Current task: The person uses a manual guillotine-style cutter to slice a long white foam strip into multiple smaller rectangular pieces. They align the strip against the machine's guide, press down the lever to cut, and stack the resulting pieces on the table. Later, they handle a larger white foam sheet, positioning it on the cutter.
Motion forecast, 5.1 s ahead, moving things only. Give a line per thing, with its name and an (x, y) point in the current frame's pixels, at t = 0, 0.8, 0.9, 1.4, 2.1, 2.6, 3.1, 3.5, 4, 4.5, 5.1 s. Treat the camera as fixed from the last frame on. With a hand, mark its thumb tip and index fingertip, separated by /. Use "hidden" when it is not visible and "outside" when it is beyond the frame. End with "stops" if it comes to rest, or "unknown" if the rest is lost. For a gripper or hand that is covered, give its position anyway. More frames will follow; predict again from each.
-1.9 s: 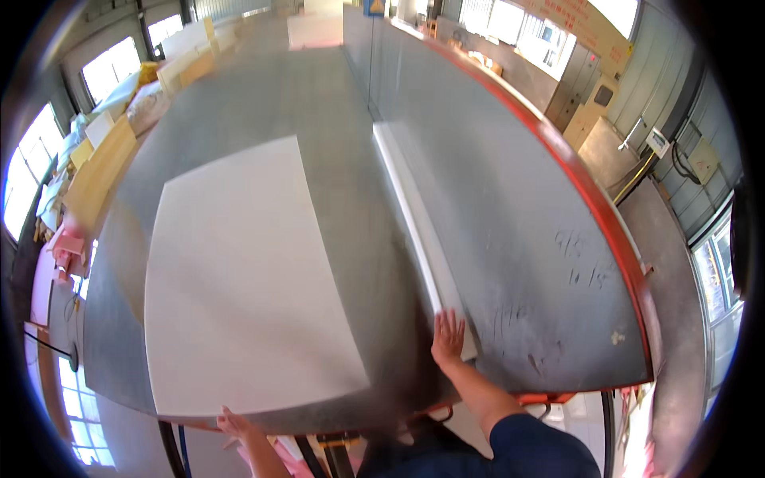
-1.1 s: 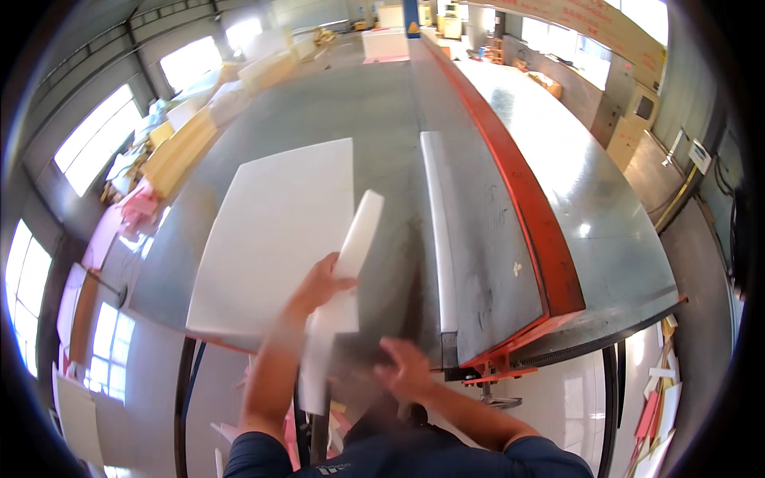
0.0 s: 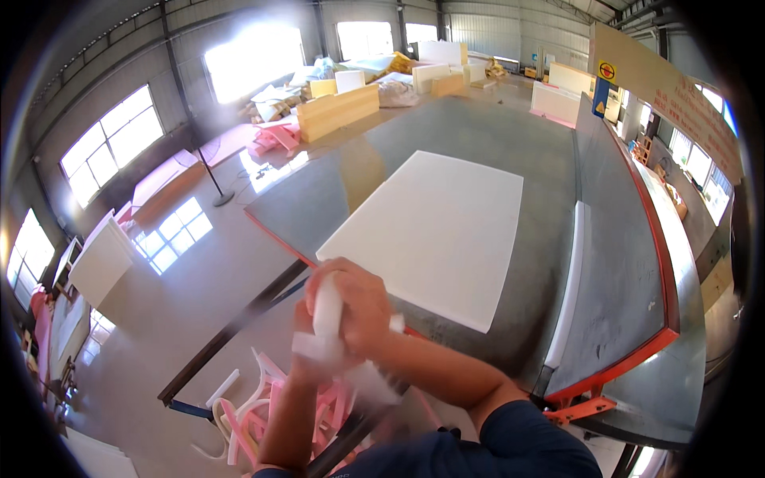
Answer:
thin white foam offcut strip: (327, 320) (231, 327) (211, 320) hidden hidden hidden hidden hidden hidden hidden hidden
long white foam strip: (574, 282) (574, 282) (574, 282) (574, 282) (574, 282) (574, 282) (574, 282) (574, 282) (552, 280) (539, 267) (539, 267)
large white foam sheet: (433, 233) (433, 233) (433, 233) (433, 233) (438, 233) (415, 203) (421, 194) stops
grey guide fence with red edge: (616, 251) (616, 251) (616, 251) (616, 251) (616, 251) (616, 251) (616, 251) (646, 343) (651, 344) (640, 340) (632, 337)
metal handwheel: (547, 431) (547, 431) (547, 431) (547, 431) (547, 431) (547, 431) (547, 431) (547, 431) (547, 431) (547, 431) (564, 441)
left hand: (373, 354)/(338, 288) (177, 301)/(164, 292) (182, 297)/(153, 287) (292, 356)/(284, 342) (472, 342)/(476, 326) (408, 272)/(406, 255) (457, 346)/(458, 333) (536, 346)/(530, 325) (498, 332)/(496, 309) (518, 391)/(520, 376) (563, 457)/(554, 460)
right hand: (341, 276)/(314, 291) (300, 357)/(310, 319) (339, 352)/(344, 322) (589, 422)/(589, 426) (583, 436)/(580, 440) (573, 456)/(570, 461) (534, 435)/(530, 445) (594, 450)/(593, 452) (588, 451)/(580, 458) (579, 442)/(571, 451) (586, 439)/(580, 445)

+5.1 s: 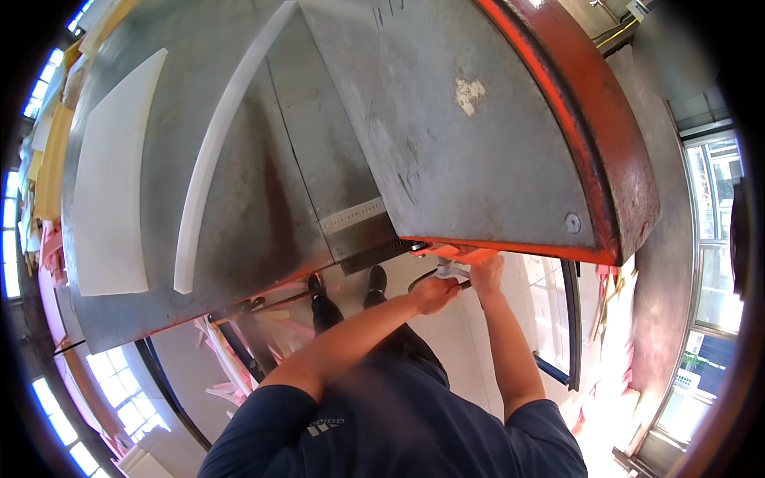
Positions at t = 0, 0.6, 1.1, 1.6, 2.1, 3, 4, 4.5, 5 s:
long white foam strip: (214, 141) (214, 141) (214, 141) (199, 144) (191, 221) (188, 242) (247, 246) (236, 245) (240, 237)
grey guide fence with red edge: (436, 96) (411, 48) stops
left hand: (459, 291)/(452, 295) (467, 290)/(455, 294) (393, 266)/(388, 257) (213, 228)/(197, 214) (210, 306)/(199, 296) (193, 276)/(187, 251) (213, 277)/(210, 256) (217, 276)/(212, 253) (246, 258)/(244, 232)
right hand: (475, 247)/(474, 254) (500, 214)/(493, 220) (492, 215)/(484, 219) (504, 288)/(493, 290) (282, 228)/(280, 209) (242, 249)/(239, 239) unknown

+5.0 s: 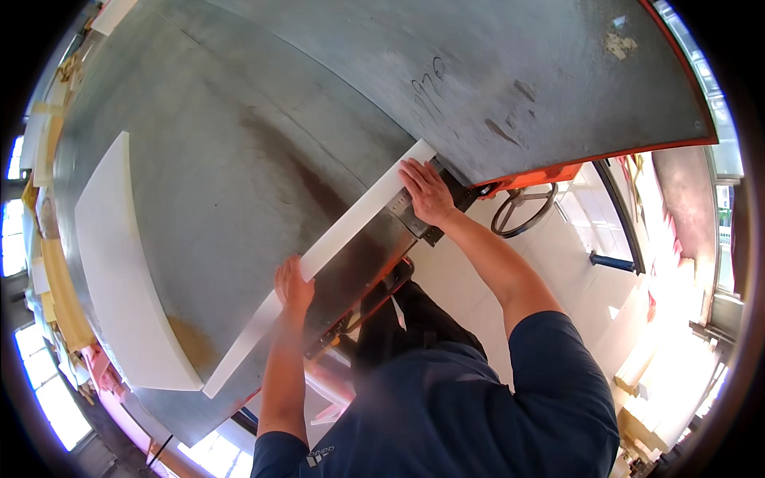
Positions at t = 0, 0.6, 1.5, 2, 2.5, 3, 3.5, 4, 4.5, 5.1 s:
long white foam strip: (313, 261) (323, 253) (320, 248) (320, 253) (303, 260) (299, 265) (301, 261) (308, 254) (293, 260) (277, 251)
grey sliding cutter table: (215, 167) (215, 167) (213, 152) (207, 151) (196, 139) (187, 132) (212, 167) (202, 150) (198, 148) (191, 166)
left hand: (311, 281)/(298, 257) (309, 283)/(296, 257) (340, 257)/(319, 239) (341, 254)/(315, 234) (344, 253)/(325, 240) (342, 249)/(320, 235) (361, 248)/(336, 227) (353, 243)/(327, 227) (355, 236)/(328, 220) (354, 229)/(328, 212)

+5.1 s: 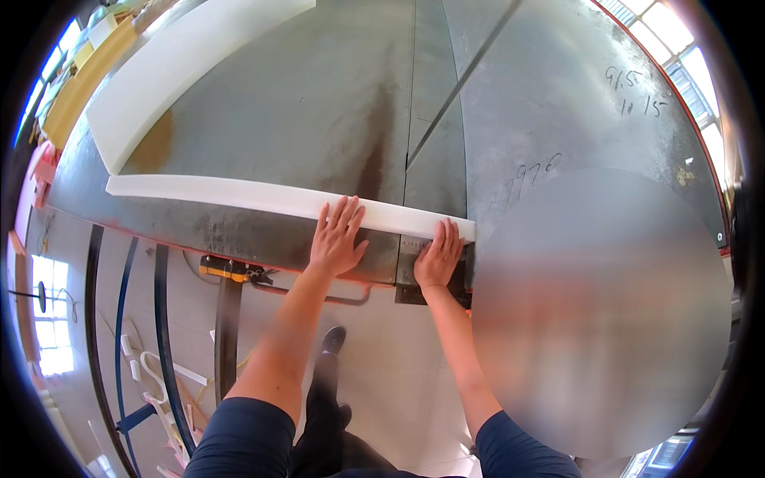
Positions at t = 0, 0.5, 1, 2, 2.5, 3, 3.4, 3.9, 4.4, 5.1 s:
long white foam strip: (293, 201) (287, 201) (287, 201) (256, 201) (255, 204) (270, 205) (321, 218) (332, 213) stops
small white foam block: hidden hidden hidden (440, 222) (302, 166) (292, 167) stops
grey sliding cutter table: (305, 96) (292, 106) (293, 103) (295, 108) (298, 95) (331, 94) (347, 93) (347, 93) (347, 93) (338, 93)
left hand: (363, 242)/(361, 207) (365, 241)/(362, 206) (365, 243)/(361, 208) (365, 248)/(361, 213) (373, 255)/(370, 219) (253, 232)/(254, 189) (294, 237)/(302, 204) (310, 228)/(314, 199) (307, 231)/(317, 203) (306, 227)/(322, 198)

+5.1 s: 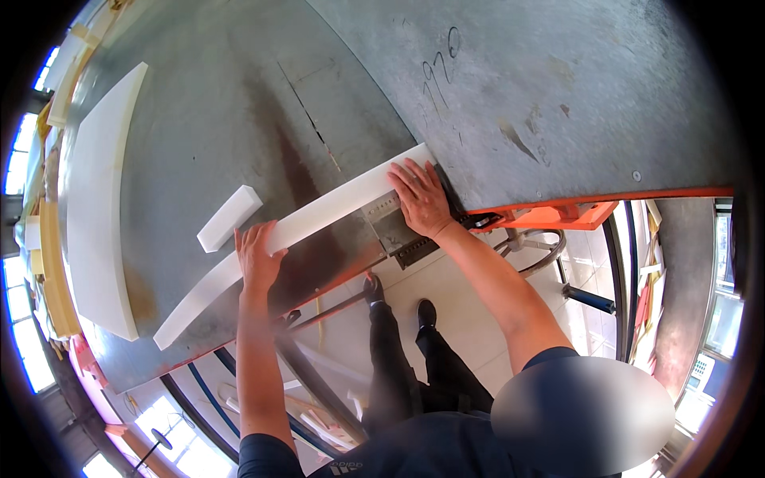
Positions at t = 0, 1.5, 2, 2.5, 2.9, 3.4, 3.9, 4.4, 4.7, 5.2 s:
long white foam strip: (285, 233) (277, 243) (273, 244) (267, 244) (263, 240) (268, 241) (246, 270) (240, 278) (238, 281) (244, 296)
small white foam block: hidden hidden hidden hidden hidden hidden (398, 168) (396, 144) (271, 225) (243, 229)
grey sliding cutter table: (203, 125) (200, 128) (200, 138) (199, 140) (193, 138) (198, 133) (202, 139) (206, 143) (209, 130) (209, 130)
left hand: (281, 252)/(272, 221) (307, 242)/(287, 225) (305, 239)/(288, 221) (303, 234)/(286, 216) (300, 227)/(283, 211) (306, 233)/(286, 216) (313, 236)/(287, 221) (325, 243)/(300, 223) (302, 292)/(276, 270) (239, 312)/(224, 295)
right hand: (403, 198)/(391, 175) (403, 196)/(392, 174) (404, 192)/(393, 170) (405, 187)/(393, 167) (402, 181)/(390, 160) (406, 187)/(394, 165) (405, 185)/(393, 157) (413, 165)/(400, 134) (288, 219)/(264, 208) (247, 224)/(234, 220)

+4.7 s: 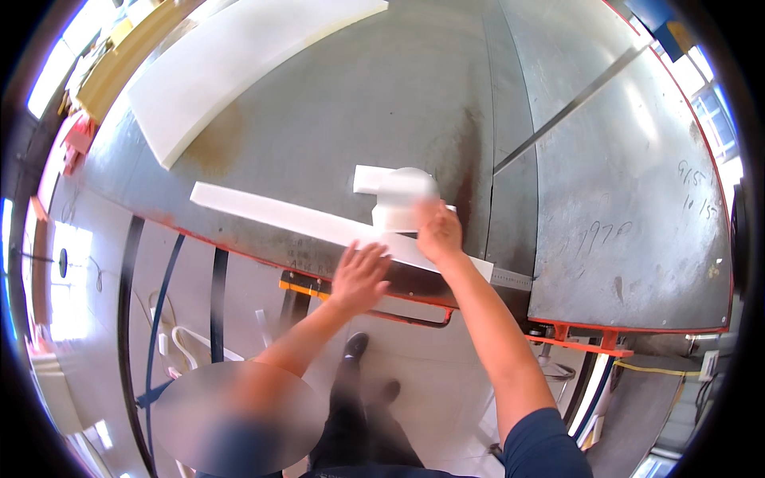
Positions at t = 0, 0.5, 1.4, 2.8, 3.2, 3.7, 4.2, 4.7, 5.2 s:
long white foam strip: (341, 231) (330, 246) (423, 236) (427, 235) (425, 237) (421, 238) (414, 237) (411, 232) (410, 225)
small white foam block: (409, 217) (380, 199) (374, 169) stops
grey sliding cutter table: (371, 102) (371, 102) (371, 102) (392, 95) (384, 91) (379, 98) (378, 96) (373, 94) (374, 84)
left hand: (384, 285)/(388, 252) (308, 254)/(314, 230) (380, 242)/(389, 215) (404, 247)/(417, 217) (415, 263)/(422, 235) (415, 265)/(422, 237) (419, 264)/(426, 236) (421, 259)/(429, 232) (425, 253)/(433, 227)
right hand: (427, 226)/(421, 203) (389, 199)/(384, 186) (478, 261)/(493, 244) (498, 275)/(515, 253) (497, 275)/(512, 255) (497, 276)/(512, 254) (498, 275)/(513, 253) (501, 271)/(516, 251) (504, 267)/(519, 247)

